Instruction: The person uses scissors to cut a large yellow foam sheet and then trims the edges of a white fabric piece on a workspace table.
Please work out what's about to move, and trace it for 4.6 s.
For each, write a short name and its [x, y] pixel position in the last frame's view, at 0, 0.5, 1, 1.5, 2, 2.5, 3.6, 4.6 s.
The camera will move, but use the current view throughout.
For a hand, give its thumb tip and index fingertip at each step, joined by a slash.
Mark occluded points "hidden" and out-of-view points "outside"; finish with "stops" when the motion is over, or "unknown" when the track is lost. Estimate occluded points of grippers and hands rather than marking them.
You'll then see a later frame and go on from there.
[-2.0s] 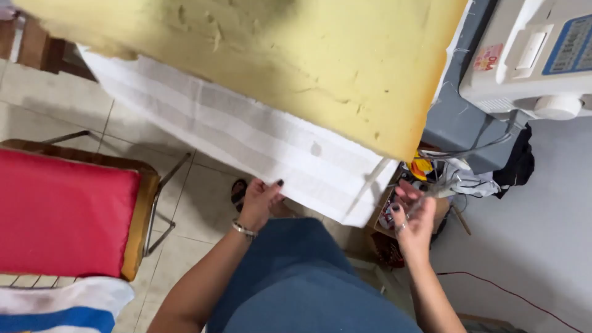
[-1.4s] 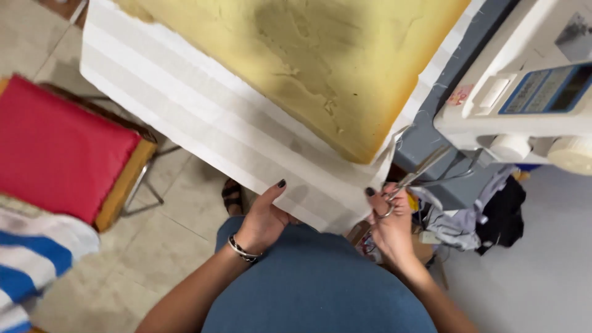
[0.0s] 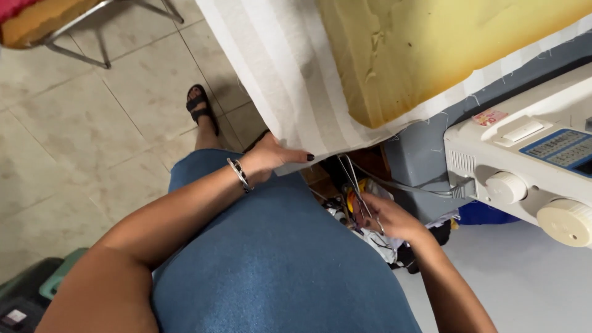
metal scissors: [357, 190] [342, 186] [341, 182] [341, 181] [341, 180] [340, 179] [333, 166] [323, 150]
large white striped fabric: [287, 79] [290, 94] [291, 99] [291, 101] [293, 102] [294, 99] [295, 97] [292, 94]
left hand: [314, 158]/[307, 138] [309, 172]/[303, 144] [303, 172]/[300, 144] [304, 172]/[300, 143] [301, 170]/[298, 146] [295, 172]/[297, 153] [294, 175]/[296, 159] [293, 175]/[297, 159]
right hand: [363, 221]/[356, 209] [342, 213]/[340, 199] [340, 208]/[338, 195] [337, 210]/[342, 203] [336, 210]/[344, 206] [335, 209]/[343, 208] [323, 191]/[333, 192] [315, 171]/[323, 173]

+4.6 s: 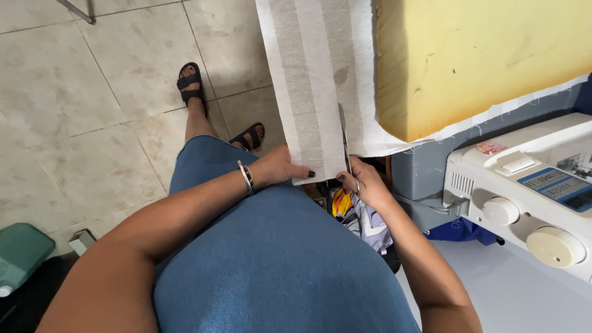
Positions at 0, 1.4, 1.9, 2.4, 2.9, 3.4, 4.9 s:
metal scissors: [347, 153] [343, 131] [339, 109] [338, 112] [336, 91] [335, 94] [323, 47]
large white striped fabric: [324, 93] [322, 72] [320, 54] [319, 53] [320, 45] [324, 44] [320, 26]
left hand: [312, 173]/[315, 157] [308, 175]/[312, 161] [307, 175]/[312, 160] [305, 174]/[309, 161] [305, 176]/[310, 164] [307, 178]/[309, 164] [303, 179]/[305, 170]
right hand: [337, 172]/[341, 175] [331, 153]/[342, 159] [326, 132]/[336, 134] [323, 137]/[336, 147] [321, 113]/[334, 120] [320, 120]/[334, 132] [307, 72]/[324, 89]

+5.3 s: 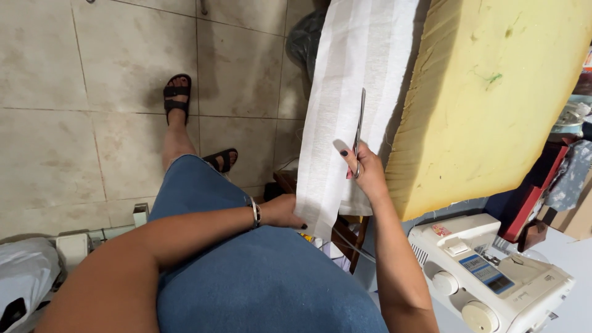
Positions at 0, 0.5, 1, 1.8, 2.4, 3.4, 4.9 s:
metal scissors: [359, 132] [367, 140] [364, 135] [366, 120] [369, 101] [375, 77] [373, 66]
large white striped fabric: [354, 106] [375, 73] [369, 45] [365, 49] [366, 44] [372, 43] [394, 6]
left hand: [306, 228]/[306, 218] [298, 91]/[295, 95] [356, 95]/[350, 81] [344, 100]/[345, 85] [345, 102]/[347, 89] [347, 98]/[349, 86] [317, 46]/[321, 64]
right hand: [343, 149]/[350, 163] [349, 159]/[354, 165] [348, 157]/[354, 163] [352, 142]/[355, 151] [355, 122]/[356, 134] [363, 96]/[362, 110] [356, 89]/[364, 97]

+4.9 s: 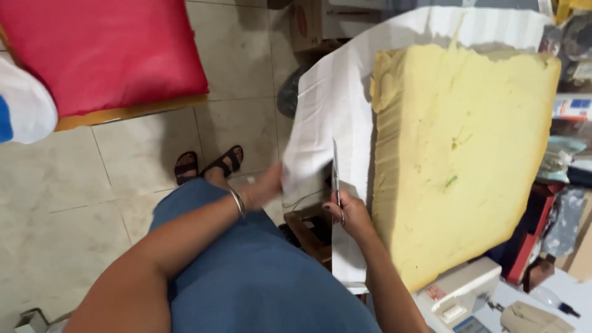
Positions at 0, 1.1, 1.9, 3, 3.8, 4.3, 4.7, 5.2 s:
metal scissors: [337, 180] [335, 170] [335, 153] [333, 116] [331, 98] [330, 76] [327, 61] [328, 63]
large white striped fabric: [353, 106] [346, 102] [348, 95] [350, 90] [354, 88] [356, 85] [359, 82] [360, 82]
left hand: [287, 166]/[295, 172] [305, 131]/[307, 119] [305, 132]/[307, 122] [302, 132]/[305, 123] [298, 138]/[303, 129] [296, 136]/[301, 129] [296, 138]/[299, 131] [293, 138]/[296, 132]
right hand: [323, 206]/[333, 208] [323, 193]/[331, 197] [322, 175]/[331, 180] [320, 139]/[329, 146] [317, 121]/[329, 133] [316, 98]/[327, 113] [314, 81]/[321, 96] [314, 83]/[324, 99]

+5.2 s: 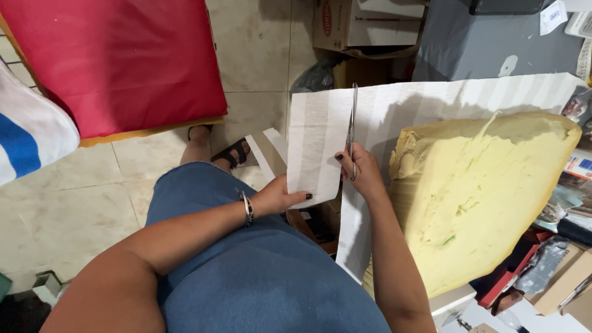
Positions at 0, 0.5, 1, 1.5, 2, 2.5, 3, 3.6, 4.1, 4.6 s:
metal scissors: [352, 130] [354, 120] [353, 118] [343, 173] [461, 260] outside outside outside [401, 319] outside
large white striped fabric: [379, 125] [380, 124] [523, 102] stops
white striped fabric strip: hidden hidden [313, 149] [283, 163] [408, 197] outside outside outside outside outside
left hand: [308, 195]/[311, 185] [304, 195]/[307, 184] [302, 197]/[308, 186] [281, 188]/[287, 173] [443, 158]/[436, 115] outside/[457, 292] [441, 330]/[449, 309] outside outside outside
right hand: [336, 149]/[343, 163] [335, 143]/[344, 155] [334, 140]/[344, 151] [319, 202]/[327, 179] [395, 267]/[406, 255] outside outside outside [381, 323]/[389, 322] outside

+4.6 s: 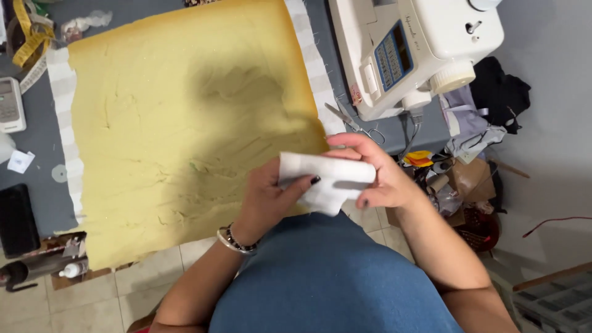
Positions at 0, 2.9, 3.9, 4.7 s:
large white striped fabric: [65, 130] [65, 130] [65, 130] [311, 140]
left hand: [312, 180]/[305, 167] [416, 236]/[426, 219] [221, 234]/[226, 230] [208, 216]/[215, 217]

